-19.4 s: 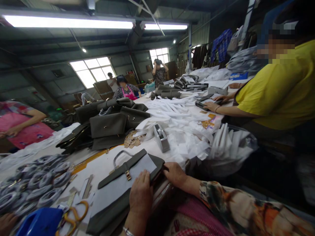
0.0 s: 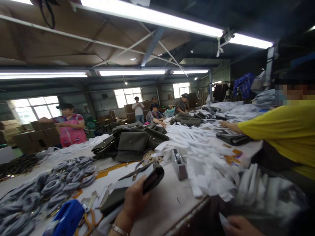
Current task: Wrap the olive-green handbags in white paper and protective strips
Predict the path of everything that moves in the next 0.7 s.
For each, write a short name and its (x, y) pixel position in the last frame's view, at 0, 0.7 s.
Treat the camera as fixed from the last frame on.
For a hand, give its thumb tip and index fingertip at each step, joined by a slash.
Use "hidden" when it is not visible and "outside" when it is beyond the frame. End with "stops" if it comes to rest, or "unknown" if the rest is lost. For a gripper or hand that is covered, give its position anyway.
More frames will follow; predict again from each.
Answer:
white foam insert: (224, 222) (167, 188)
left hand: (143, 193)/(147, 177) (135, 197)/(139, 181)
right hand: (211, 211)/(218, 219) (165, 190)/(164, 190)

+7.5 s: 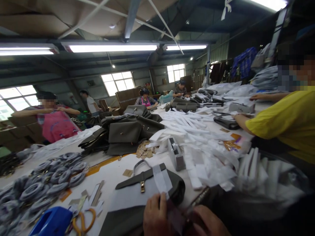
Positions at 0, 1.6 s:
left hand: (160, 210)/(164, 194) (159, 204)/(166, 187)
right hand: (194, 226)/(188, 218) outside

